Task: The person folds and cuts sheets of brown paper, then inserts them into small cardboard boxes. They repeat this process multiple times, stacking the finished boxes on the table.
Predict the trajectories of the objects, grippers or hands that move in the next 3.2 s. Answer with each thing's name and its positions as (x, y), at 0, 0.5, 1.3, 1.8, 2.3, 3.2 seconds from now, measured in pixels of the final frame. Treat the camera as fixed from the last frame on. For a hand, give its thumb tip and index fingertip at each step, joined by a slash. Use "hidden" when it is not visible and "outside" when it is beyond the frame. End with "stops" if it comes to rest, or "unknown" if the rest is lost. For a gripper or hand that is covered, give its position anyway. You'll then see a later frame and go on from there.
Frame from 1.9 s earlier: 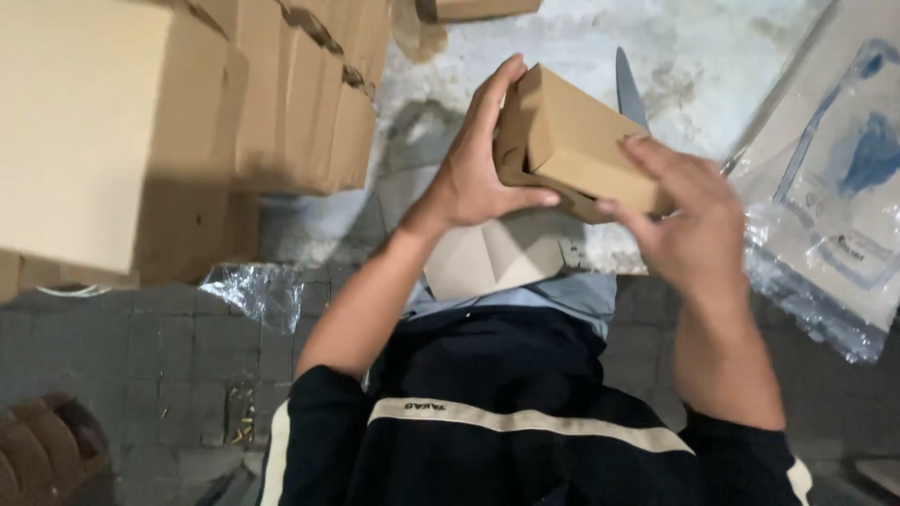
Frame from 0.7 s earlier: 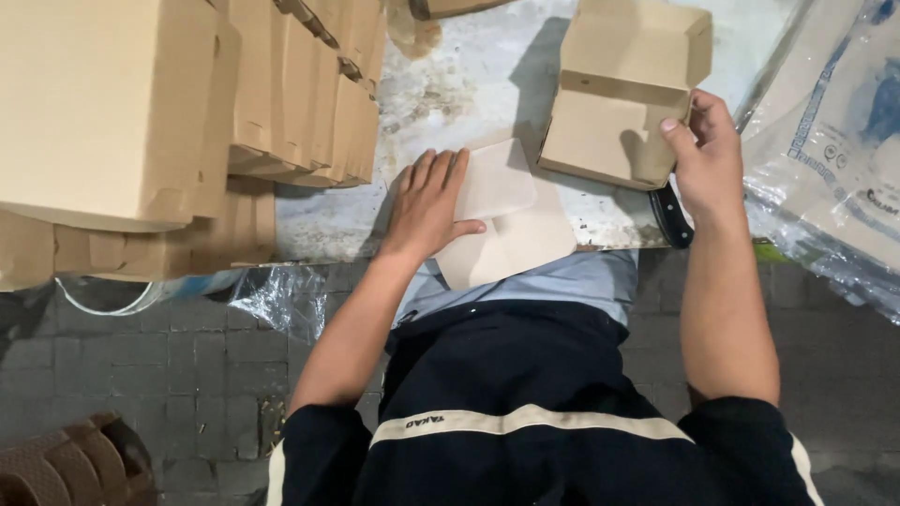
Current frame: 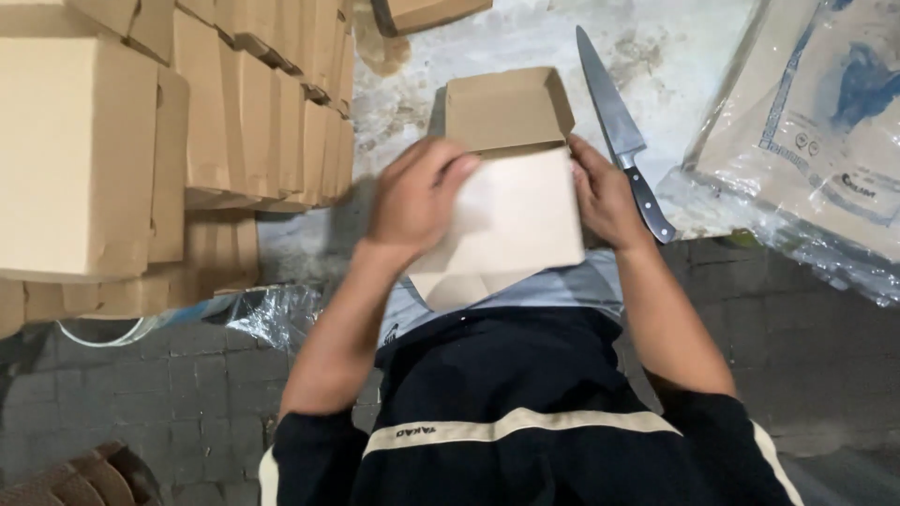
small brown cardboard box: (509, 124) (514, 147) (509, 152) (496, 151) (492, 150) (504, 147)
small paper liner: (509, 214) (531, 193) (507, 196) (508, 196) (501, 193) (498, 197)
left hand: (476, 162)/(467, 161) (527, 151)/(516, 143) (473, 205)/(467, 195) (477, 213)/(474, 206) (463, 211)/(463, 202) (435, 146)/(417, 92)
right hand: (572, 162)/(567, 137) (546, 210)/(544, 195) (546, 201)/(556, 184) (531, 221)/(543, 196) (544, 199)/(548, 194) (528, 231)/(585, 157)

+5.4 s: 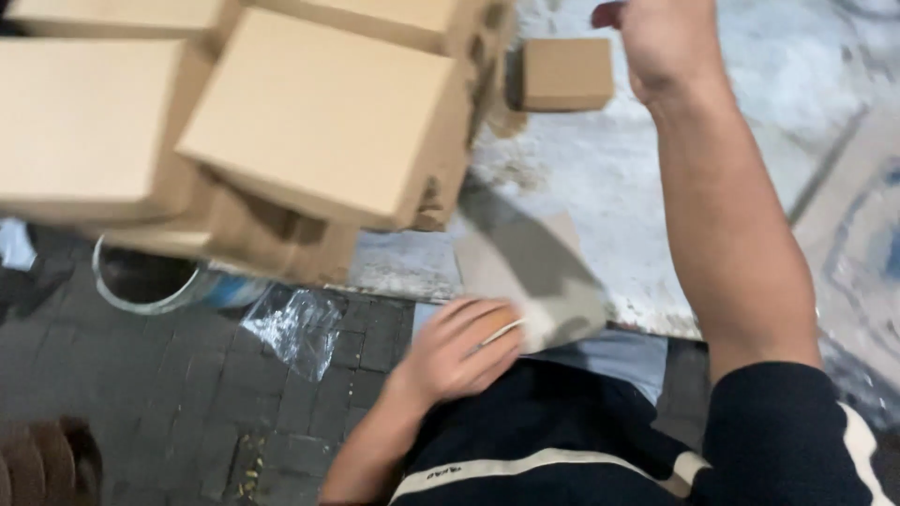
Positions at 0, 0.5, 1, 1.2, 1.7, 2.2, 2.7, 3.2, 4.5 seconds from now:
small brown cardboard box: (565, 73) (574, 75) (617, 149) (634, 195) (681, 204) (640, 210) (742, 215) stops
creased brown paper sheet: (532, 278) (532, 278) (532, 278) (532, 278) (532, 278) (550, 280) (549, 252) (572, 236) (580, 237)
black-handled kitchen knife: (768, 191) (768, 191) (768, 191) (768, 191) (768, 191) (768, 191) (768, 191) hidden (705, 266)

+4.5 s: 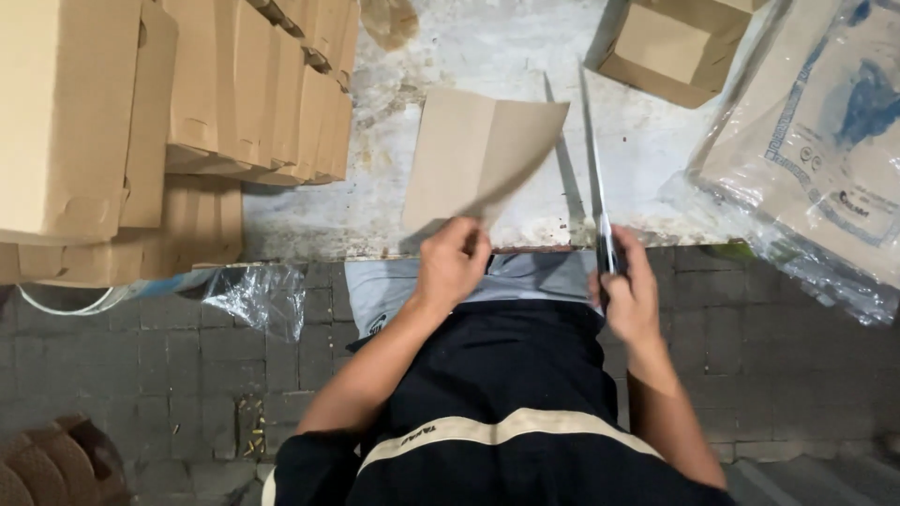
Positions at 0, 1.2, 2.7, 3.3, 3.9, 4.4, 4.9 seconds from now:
creased brown paper sheet: (478, 162) (514, 172) (484, 173) (462, 185) (446, 179) (447, 175) (456, 187)
black-handled kitchen knife: (596, 183) (543, 307) (537, 287) (544, 261) (515, 247) (523, 245) (524, 258)
left hand: (483, 231)/(482, 232) (544, 195)/(612, 184) (511, 212)/(532, 181) (484, 279)/(473, 225) (506, 238)/(493, 182) (509, 242)/(494, 180) (509, 253)/(502, 189)
right hand: (606, 275)/(611, 228) (578, 385)/(572, 349) (577, 369)/(568, 333) (559, 333)/(549, 296) (514, 299)/(511, 286) (529, 309)/(527, 306) (523, 306)/(524, 309)

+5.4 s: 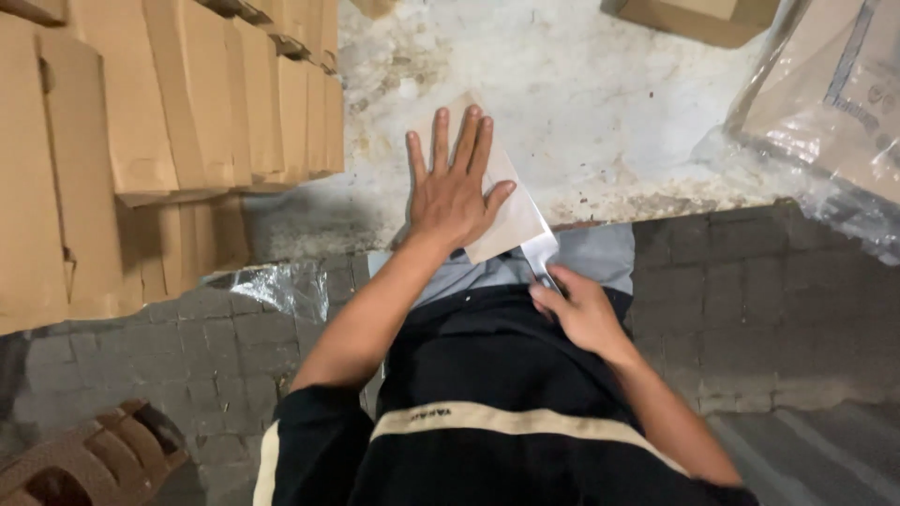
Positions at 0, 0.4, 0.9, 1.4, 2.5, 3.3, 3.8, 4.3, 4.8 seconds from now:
small brown cardboard box: (692, 20) (692, 20) (692, 20) (692, 20) (692, 20) (692, 20) outside outside outside
creased brown paper sheet: (485, 197) (484, 197) (490, 198) (477, 188) (428, 104) (406, 100) stops
cut piece of brown paper: hidden hidden hidden hidden (641, 207) outside outside outside outside
black-handled kitchen knife: (537, 246) (528, 240) (554, 167) (592, 118) (608, 122) stops
left hand: (514, 182)/(489, 121) (513, 183)/(485, 118) (512, 187)/(488, 122) (489, 174)/(477, 131) (411, 86)/(426, 79) outside outside (637, 54)/(633, 13) outside
right hand: (534, 289)/(537, 290) (521, 272)/(521, 280) (558, 261)/(553, 266) (611, 205)/(626, 171) (649, 206)/(651, 198) (746, 5)/outside (729, 59)/(752, 25) (726, 59)/(741, 35) (757, 30)/outside

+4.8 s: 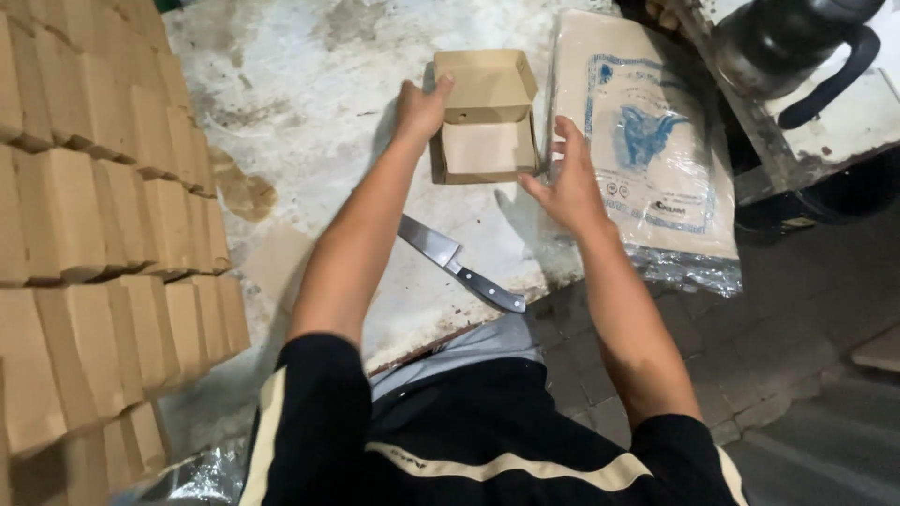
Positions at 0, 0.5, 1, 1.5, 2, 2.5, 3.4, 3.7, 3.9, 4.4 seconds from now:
small brown cardboard box: (485, 117) (479, 170) (463, 171) (385, 227) outside outside stops
creased brown paper sheet: (281, 270) (281, 270) (281, 270) (281, 270) (281, 270) (281, 270) (333, 192) (320, 174) (411, 238) (386, 284)
cut piece of brown paper: (484, 148) (464, 201) hidden hidden hidden hidden hidden hidden hidden hidden
black-handled kitchen knife: (450, 259) (450, 259) (450, 259) (450, 259) (450, 259) (450, 259) (450, 259) (450, 259) (450, 259) (448, 289)
left hand: (450, 74)/(414, 88) (416, 181)/(448, 151) (467, 219)/(451, 193) (331, 359)/(323, 340) outside outside (319, 243)/(322, 235) (292, 230)/(285, 221) (376, 285)/(386, 288) (358, 325)/(360, 320)
right hand: (518, 178)/(561, 117) (501, 193)/(537, 124) (501, 188)/(513, 151) (480, 200)/(484, 185) outside (418, 281)/(422, 256) (634, 295)/(637, 280) (624, 290)/(627, 283) (568, 296)/(568, 288) (471, 322)/(479, 277)

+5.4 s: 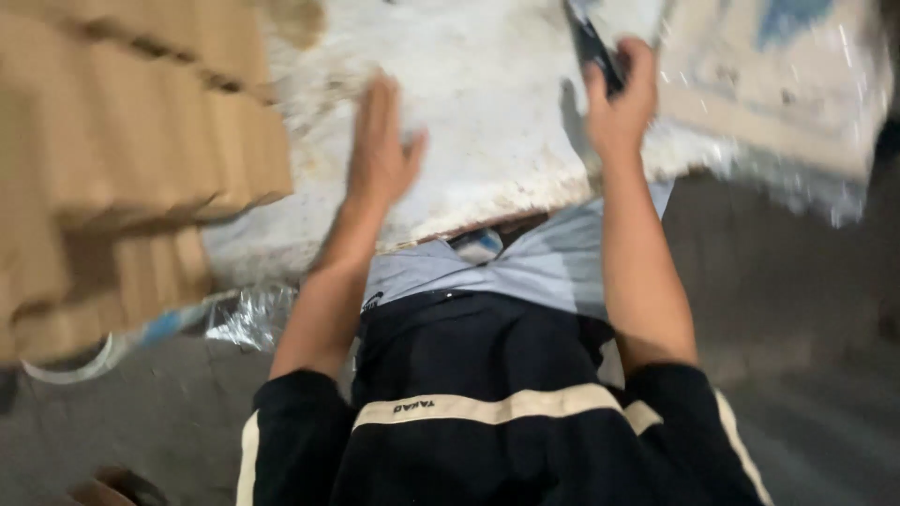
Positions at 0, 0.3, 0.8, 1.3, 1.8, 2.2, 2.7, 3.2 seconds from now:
black-handled kitchen knife: (593, 49) outside outside outside outside outside outside hidden
stack of brown cardboard boxes: (105, 288) (105, 288) (105, 288) (105, 288) (105, 288) (105, 288) (23, 271) outside
left hand: (420, 129)/(394, 86) (372, 210)/(350, 183) (374, 221)/(348, 196) (332, 340)/(328, 334) outside/(42, 499) outside outside outside
right hand: (596, 69)/(620, 42) (599, 79)/(620, 48) (553, 144)/(569, 104) (325, 316)/(309, 292) (155, 356)/(173, 339) outside/(39, 282) outside outside

